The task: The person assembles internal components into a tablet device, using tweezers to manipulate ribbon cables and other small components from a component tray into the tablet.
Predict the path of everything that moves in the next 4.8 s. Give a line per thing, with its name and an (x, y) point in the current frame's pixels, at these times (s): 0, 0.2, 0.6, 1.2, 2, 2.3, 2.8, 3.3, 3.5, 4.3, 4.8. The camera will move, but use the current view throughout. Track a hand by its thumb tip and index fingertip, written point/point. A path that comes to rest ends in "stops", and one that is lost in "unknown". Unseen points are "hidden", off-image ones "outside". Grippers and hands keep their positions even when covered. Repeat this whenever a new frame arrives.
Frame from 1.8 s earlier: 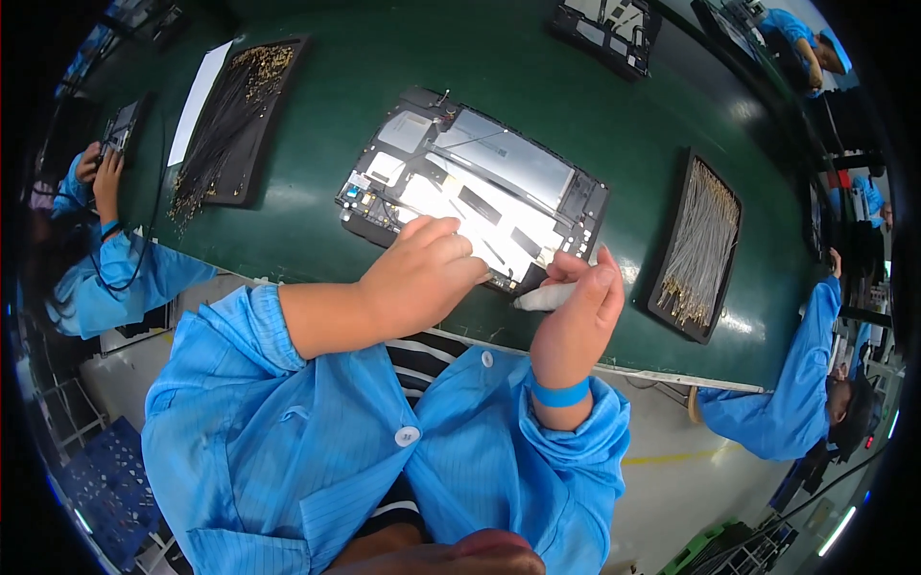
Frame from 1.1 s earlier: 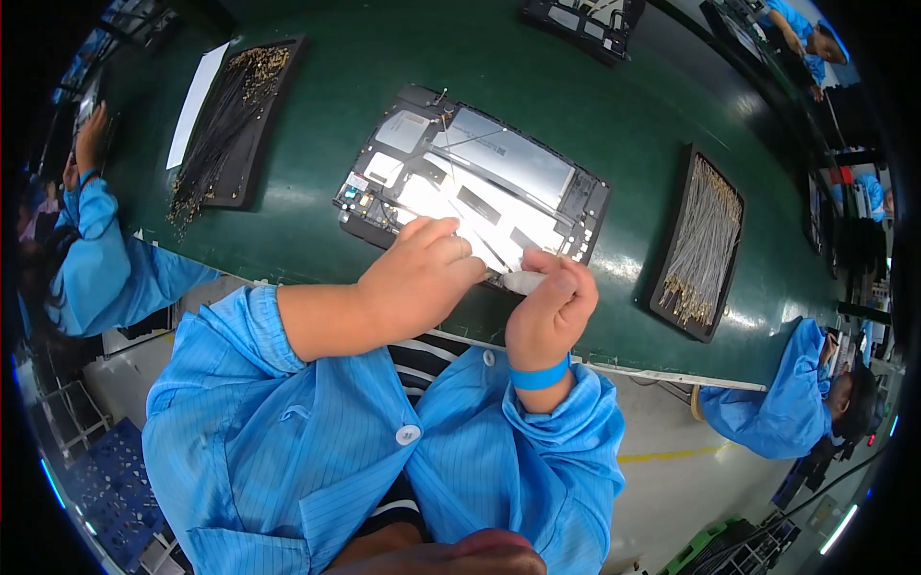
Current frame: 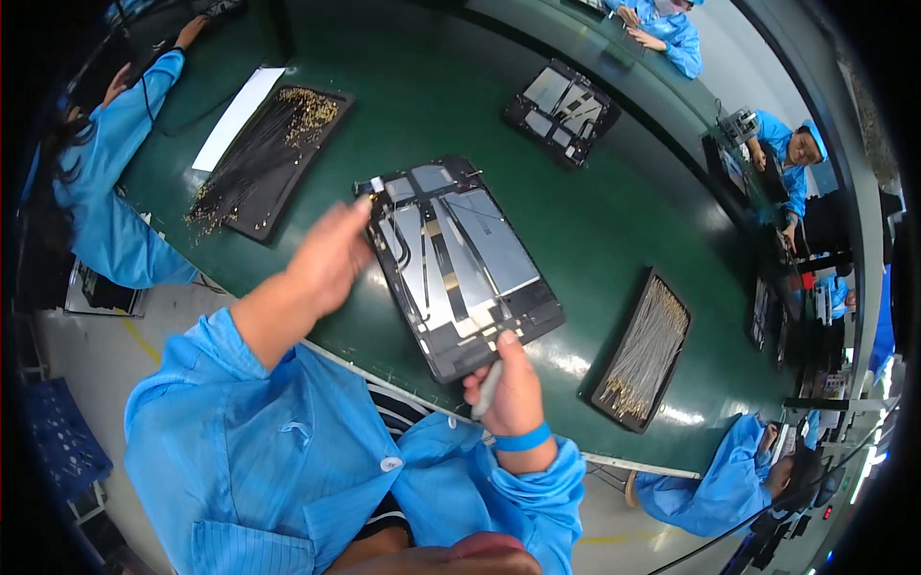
open tablet on black fixture: (460, 266) (453, 241) (439, 110) (354, 17) stops
open tablet on black fixture: (563, 111) (563, 111) (563, 111) (545, 96) (467, 258) (455, 287) stops
white-handled tweezers: (489, 387) (452, 373) hidden hidden hidden hidden (513, 382) (426, 358) (429, 356) (427, 391) (433, 390)
thin gray coaxial cable: (468, 230) (472, 206) hidden hidden hidden hidden hidden hidden hidden hidden hidden
thin black coaxial cable: hidden hidden hidden hidden hidden hidden hidden hidden (272, 194) (340, 298) (334, 291)
left hand: (361, 209)/(379, 214) (422, 290)/(435, 303) (398, 81)/(409, 101) (491, 73)/(476, 95) (418, 175)/(420, 190) (428, 168)/(409, 167) (297, 144)/(290, 148) (301, 156)/(293, 157) (329, 169)/(329, 162) (381, 352)/(389, 341) (383, 339)/(391, 333)
right hand: (505, 335)/(480, 354) (471, 323)/(446, 339) (524, 366)/(532, 360) (527, 368)/(533, 359) (531, 357)/(540, 352) (551, 354)/(562, 350) (499, 360)/(513, 350) (402, 352)/(412, 339) (404, 349)/(413, 336) (415, 349)/(405, 353) (426, 347)/(417, 348)

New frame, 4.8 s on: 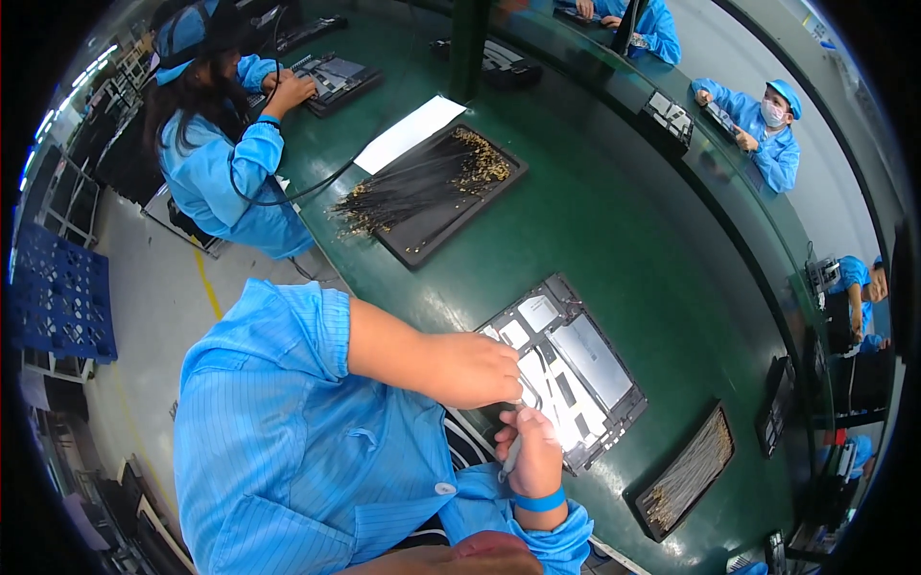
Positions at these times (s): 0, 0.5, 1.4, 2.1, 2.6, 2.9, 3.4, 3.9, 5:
white-handled tweezers: (514, 450) (515, 447) (530, 440) (538, 398) (542, 396) (528, 381) (552, 381) (548, 380) (543, 379)
thin black coaxial cable: (460, 338) (466, 334) (465, 335) (456, 331) (456, 332) (457, 332) (488, 357) (471, 332) (489, 392)
left hand: (493, 395)/(501, 393) (502, 400)/(505, 396) (492, 379)/(505, 373) (488, 378)/(503, 373) (489, 379)/(502, 374) (486, 379)/(500, 373) (501, 386)/(495, 379) (476, 322)/(477, 326) (476, 394)/(479, 390)
right hand: (523, 412)/(512, 410) (524, 411)/(512, 410) (541, 405)/(533, 397) (557, 396)/(575, 382) (563, 397)/(570, 384) (543, 380)/(544, 373) (583, 362)/(569, 360) (583, 364)/(574, 356) (572, 353)/(567, 347)

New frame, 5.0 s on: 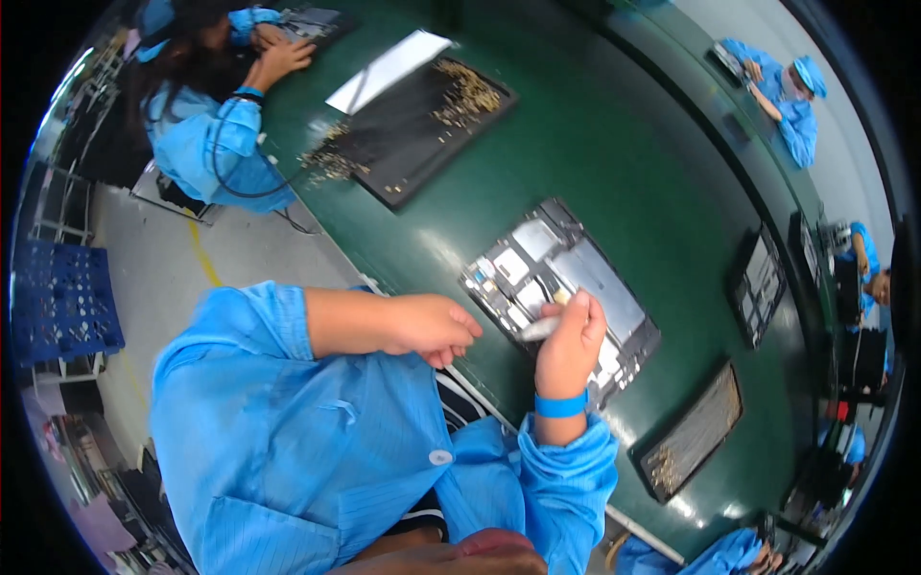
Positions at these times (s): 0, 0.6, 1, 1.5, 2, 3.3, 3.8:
white-handled tweezers: (544, 328) (532, 322) (531, 326) (535, 340) (593, 405) hidden (533, 437)
thin gray coaxial cable: hidden hidden hidden hidden hidden (685, 467) (505, 415)
left hand: (472, 344)/(476, 340) (482, 336)/(489, 329) (480, 337)/(487, 329) (488, 327)/(481, 337) (471, 268)/(447, 279) (485, 250)/(478, 251) (498, 414)/(523, 399)
right hand: (576, 299)/(571, 292) (516, 289)/(521, 283) (521, 282)/(526, 275) (533, 292)/(535, 293) (621, 367)/(614, 365) (685, 496)/(677, 504) (516, 429)/(511, 428)

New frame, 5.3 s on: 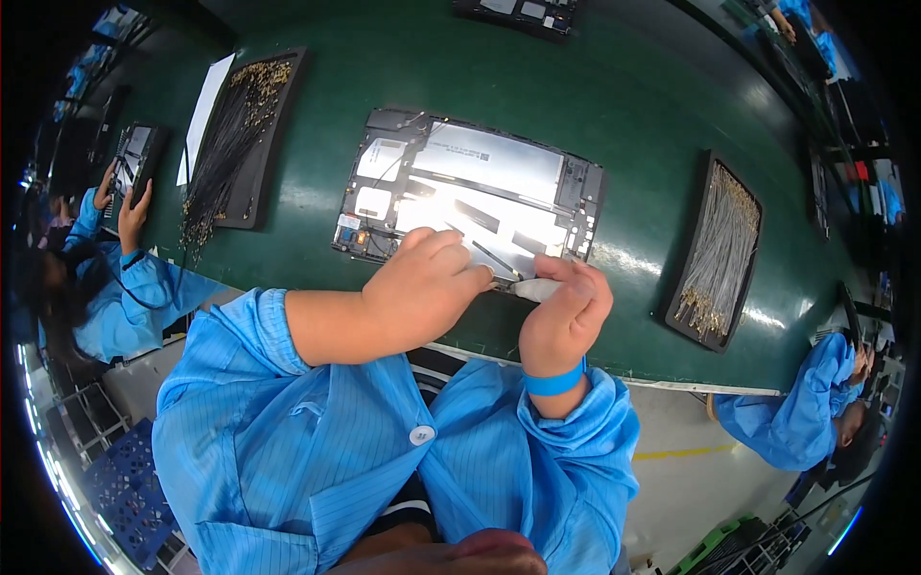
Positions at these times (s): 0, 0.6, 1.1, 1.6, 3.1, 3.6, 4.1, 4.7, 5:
open tablet on black fixture: (472, 201) (472, 201) (483, 206) (504, 203) outside stops
open tablet on black fixture: (518, 11) (518, 11) (518, 11) (518, 11) outside outside (495, 210) stops
white-handled tweezers: (538, 289) (574, 285) (594, 332) (600, 337) hidden hidden hidden hidden hidden
thin gray coaxial cable: (449, 223) (425, 195) hidden hidden hidden hidden hidden hidden hidden
left hand: (470, 293)/(484, 277) (401, 190)/(403, 180) (351, 201)/(364, 217) (391, 155)/(405, 173) outside outside (353, 56)/(344, 55) (246, 96)/(244, 104) (246, 111)/(238, 120)
right hand: (567, 281)/(571, 259) (622, 241)/(600, 234) (606, 269)/(585, 277) (625, 290)/(609, 286) (556, 352)/(572, 345) (557, 340)/(571, 334) (570, 326)/(579, 322) stops

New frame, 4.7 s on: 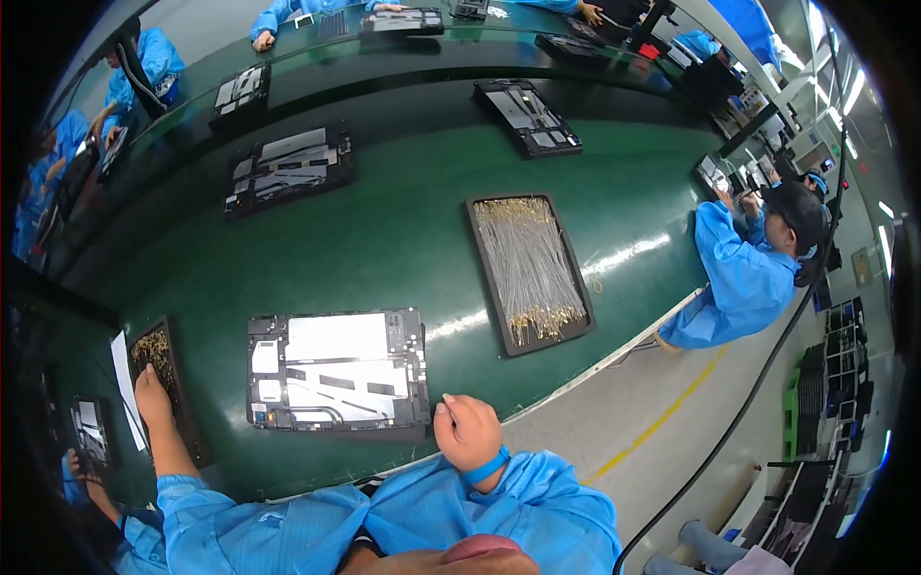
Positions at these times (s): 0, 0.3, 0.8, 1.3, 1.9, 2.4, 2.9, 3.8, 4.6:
white-handled tweezers: hidden hidden hidden (449, 423) (369, 436) (370, 446) (369, 430) (327, 414) hidden
thin black coaxial cable: hidden hidden (146, 443) (190, 437) (271, 420) (277, 430) (261, 436) (259, 439) (271, 417)
left hand: (149, 362)/(150, 367) (154, 373)/(153, 381) (129, 371)/(129, 373) (279, 399)/(279, 381) (314, 420)/(315, 403) (322, 436)/(325, 422) (311, 433)/(310, 419) (311, 435)/(309, 421) (284, 435)/(281, 421)
right hand: (442, 407)/(446, 398) (441, 405)/(445, 398) (444, 405)/(445, 395) (437, 383)/(440, 368) (337, 404)/(336, 400) (340, 415)/(343, 425) (349, 386)/(347, 381) (333, 401)/(333, 382) (287, 391)/(295, 384)

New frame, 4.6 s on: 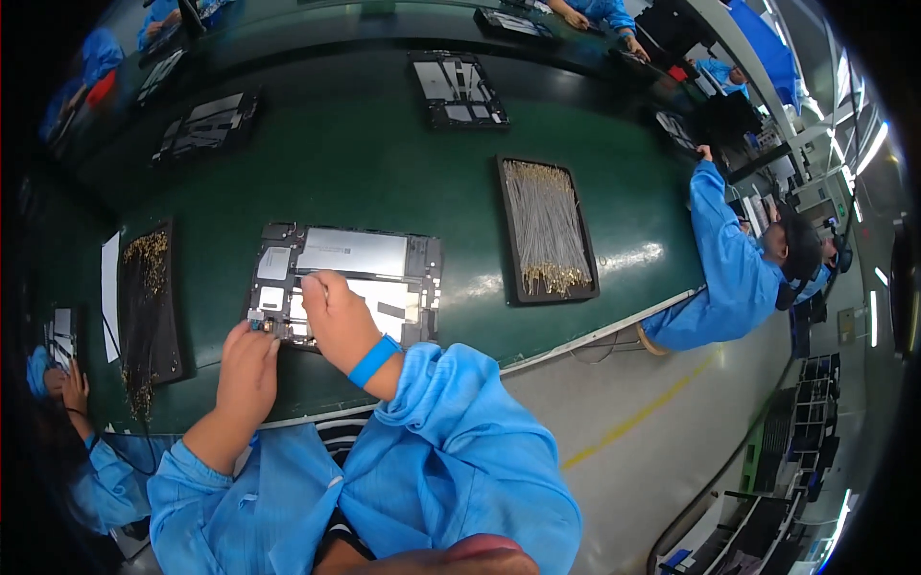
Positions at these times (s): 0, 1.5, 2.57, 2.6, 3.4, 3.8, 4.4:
white-handled tweezers: hidden (323, 314) (335, 324) (336, 328) hidden hidden hidden
thin black coaxial cable: (263, 329) (307, 369) (311, 364) (311, 363) hidden hidden hidden
left hand: (274, 351)/(274, 335) (297, 388)/(303, 374) (292, 376)/(299, 359) (293, 374)/(299, 358) (254, 352)/(278, 352) (262, 350)/(284, 353) (284, 247)/(306, 255)
right hand: (292, 297)/(300, 294) (323, 279)/(328, 274) (312, 273)/(312, 271) (307, 282)/(308, 276) (542, 258)/(553, 257) (564, 283)/(567, 287) (545, 300)/(554, 300)

